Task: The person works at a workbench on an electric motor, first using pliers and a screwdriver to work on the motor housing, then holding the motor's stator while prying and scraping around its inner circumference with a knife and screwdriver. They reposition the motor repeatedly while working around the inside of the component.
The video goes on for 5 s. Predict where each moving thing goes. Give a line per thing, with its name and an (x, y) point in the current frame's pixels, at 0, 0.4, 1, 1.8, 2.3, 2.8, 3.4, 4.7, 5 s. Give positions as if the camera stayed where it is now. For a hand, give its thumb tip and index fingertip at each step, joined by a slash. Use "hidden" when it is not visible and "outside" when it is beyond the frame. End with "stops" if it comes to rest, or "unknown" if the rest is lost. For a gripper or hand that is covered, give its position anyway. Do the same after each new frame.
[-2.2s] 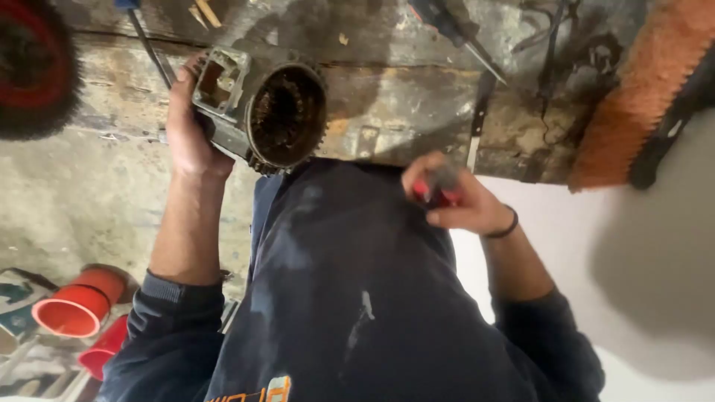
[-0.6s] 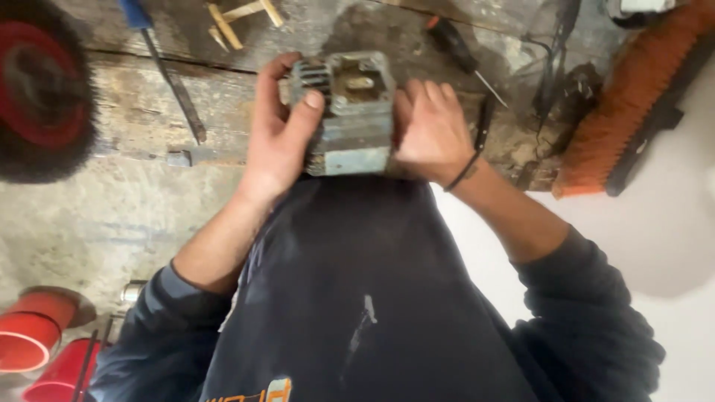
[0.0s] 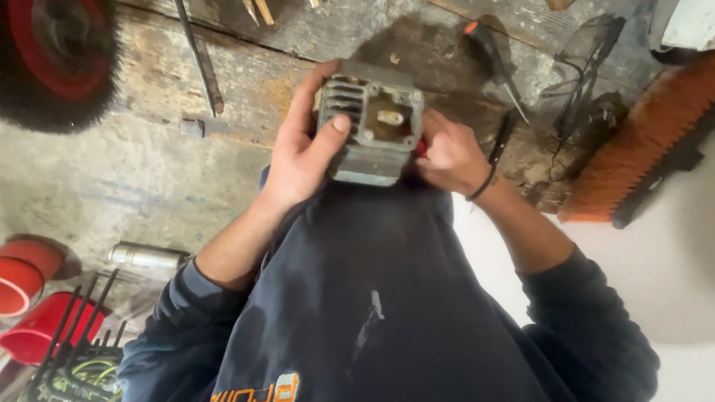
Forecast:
gray finned electric motor housing: (369, 125) (334, 113) (305, 109) (297, 110) (316, 94) (326, 94) (342, 92) (375, 107) (381, 98)
red-handled pliers: (420, 146) (452, 149) (449, 125) (412, 101) (391, 104) (399, 128) (490, 142) (479, 117) (473, 103)
left hand: (346, 121)/(332, 63) (306, 102)/(302, 56) (277, 91)/(291, 66) (251, 68)/(270, 72) (278, 47)/(285, 61) (293, 61)/(306, 40) (311, 65)/(326, 40) unknown
right hand: (417, 153)/(404, 117) (449, 155)/(450, 131) (456, 135)/(463, 116) (421, 103)/(426, 67) (406, 114)/(410, 91) (413, 146)/(414, 121) (487, 176)/(474, 146) (473, 135)/(486, 100) (459, 123)/(488, 78)

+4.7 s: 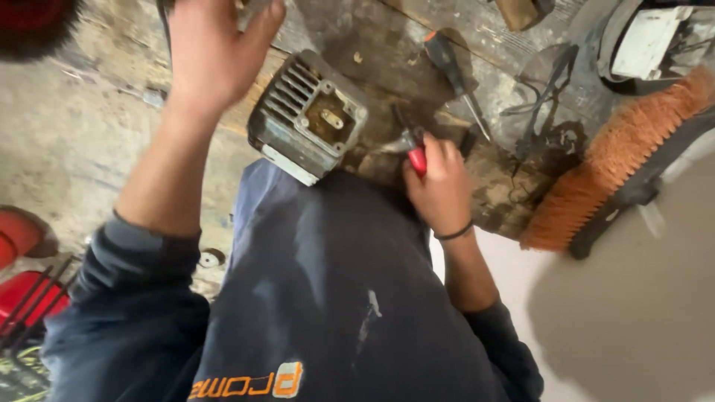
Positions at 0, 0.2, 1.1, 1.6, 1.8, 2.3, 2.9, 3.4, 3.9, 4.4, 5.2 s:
gray finned electric motor housing: (308, 117) (314, 109) hidden hidden hidden (242, 83) (245, 88) (274, 92) (291, 83) (317, 106) (325, 118)
red-handled pliers: (412, 147) (405, 134) (399, 135) stops
black and orange screwdriver: (454, 76) (454, 76) (462, 153) (357, 203) (330, 183) (318, 175) (323, 176) (479, 109) (443, 103) (437, 106) (270, 144)
right hand: (406, 164)/(422, 131) (393, 150)/(424, 109) (470, 164)/(520, 149) (372, 236)/(408, 217) (339, 209)/(366, 199) (336, 205)/(361, 188) (338, 205)/(361, 182) (481, 147)/(495, 124) (458, 148)/(468, 116) (477, 145)/(474, 124) (323, 295)/(311, 245)

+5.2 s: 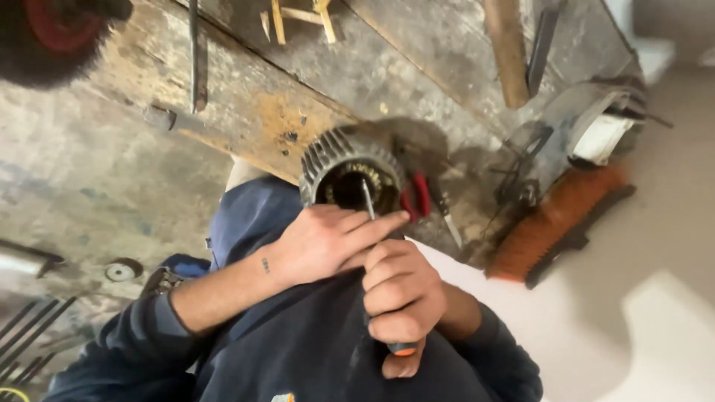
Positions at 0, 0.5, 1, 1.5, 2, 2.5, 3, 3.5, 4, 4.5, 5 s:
gray finned electric motor housing: (352, 176) (359, 186) (356, 212) (335, 188) (358, 182) (365, 183) (360, 183) (356, 181) stops
black and orange screwdriver: (380, 262) (451, 266) (521, 173) (494, 170) (510, 166) (510, 166) hidden hidden hidden hidden hidden
black-handled knife: (445, 212) (445, 212) (445, 212) (445, 212) (515, 248) (473, 265) (427, 258) (400, 246) (395, 248) (395, 251) (405, 250)
left hand: (374, 258)/(403, 214) (331, 218)/(349, 204) (247, 109)/(238, 62) (367, 183)/(371, 154) (349, 175)/(358, 158) (366, 199)/(391, 170) (371, 200)/(386, 176) (367, 184)/(373, 175) (363, 184)/(362, 171) (367, 190)/(367, 174) (369, 187)/(369, 176)
right hand: (390, 378)/(374, 326) (481, 325)/(487, 316) (561, 194)/(521, 173) (475, 183)/(500, 175) (478, 226)/(495, 223) (449, 301)/(473, 285) (407, 291)/(425, 283) (383, 281)/(395, 280) (378, 285)/(387, 277) (376, 291)/(386, 279) (384, 289)/(397, 276)

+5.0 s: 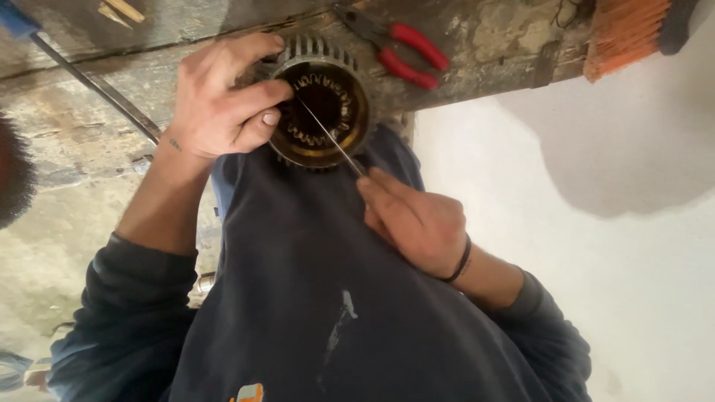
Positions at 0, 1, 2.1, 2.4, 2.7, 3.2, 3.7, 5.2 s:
gray finned electric motor housing: (313, 104) (309, 91) (313, 88) (310, 88) (310, 91) (309, 90) (317, 95) (312, 85)
black-handled knife: (341, 150) (335, 148) (334, 140) (333, 142) (335, 138) (330, 131) (324, 117) (338, 143)
left hand: (276, 108)/(281, 92) (275, 99)/(282, 72) (270, 93)/(289, 65) (271, 93)/(291, 68) (274, 94)/(294, 69) (275, 95)/(293, 69) (273, 101)/(295, 74) (266, 81)/(279, 61)
right hand: (363, 202)/(365, 180) (353, 193)/(352, 174) (360, 187)/(357, 174) (359, 188)/(356, 177) (355, 189)/(357, 173) (352, 169)/(342, 147) (334, 143)/(318, 128) (349, 190)/(347, 179)

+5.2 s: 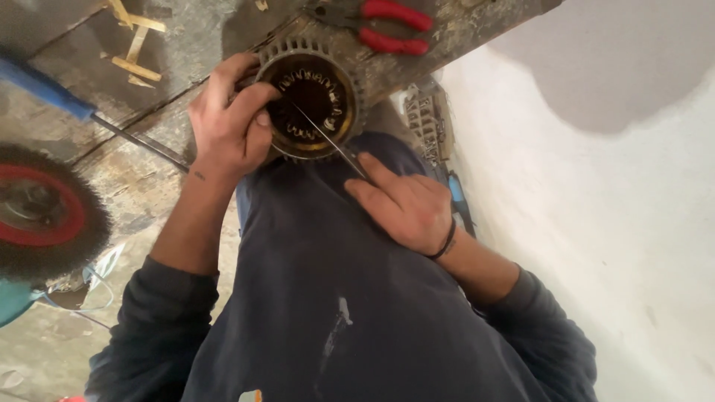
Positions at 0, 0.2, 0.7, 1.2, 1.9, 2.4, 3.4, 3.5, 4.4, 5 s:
gray finned electric motor housing: (307, 100) (306, 102) (302, 97) (311, 93) (305, 88) (311, 78) (298, 107) (292, 113) (287, 121) (280, 119)
black-handled knife: (338, 148) (336, 150) (319, 127) (360, 117) (355, 106) (359, 94) (319, 123) (302, 130) (282, 143) (261, 144)
left hand: (265, 111)/(271, 90) (265, 111)/(271, 92) (266, 112)/(272, 85) (270, 112)/(271, 93) (271, 119)/(274, 85) (275, 131)/(279, 75) (268, 134)/(247, 75) (269, 136)/(245, 74) (268, 137)/(242, 83) (276, 134)/(239, 77)
right hand: (363, 191)/(355, 181) (353, 189)/(342, 178) (327, 159)/(316, 146) (400, 145)/(390, 134) (403, 132)/(390, 119) (400, 120)/(391, 106) (375, 154)/(349, 124) (376, 166)/(326, 130) (335, 181)/(301, 145) (303, 187)/(279, 151)

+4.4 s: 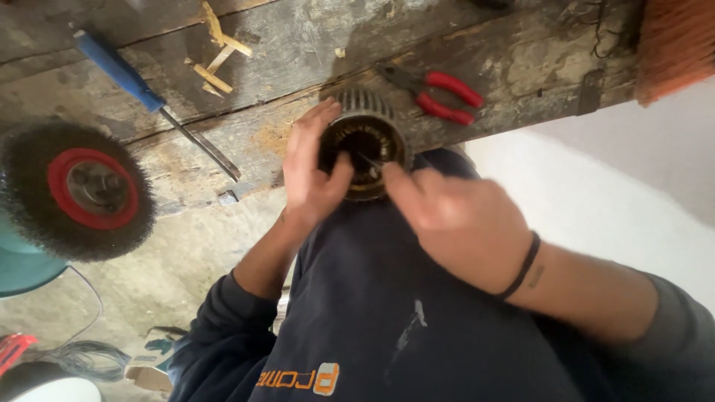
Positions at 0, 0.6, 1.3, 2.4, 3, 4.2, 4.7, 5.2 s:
gray finned electric motor housing: (362, 145) (359, 142) (357, 142) (393, 129) (395, 133) (390, 140) stops
black-handled knife: (375, 164) (357, 162) hidden (426, 173) (418, 178) (424, 159) (420, 177) (420, 180)
left hand: (338, 156)/(334, 106) (348, 154)/(337, 101) (342, 152)/(334, 104) (361, 154)/(371, 119) (355, 150)/(371, 120) (352, 145)/(366, 122) (349, 149)/(359, 126) (352, 148)/(360, 131)
right hand: (417, 205)/(392, 169) (389, 206)/(372, 171) (380, 177)/(365, 151) (444, 201)/(444, 180) (425, 209)/(434, 188) (441, 188)/(433, 162) (435, 211)/(437, 190) (435, 213)/(441, 194)

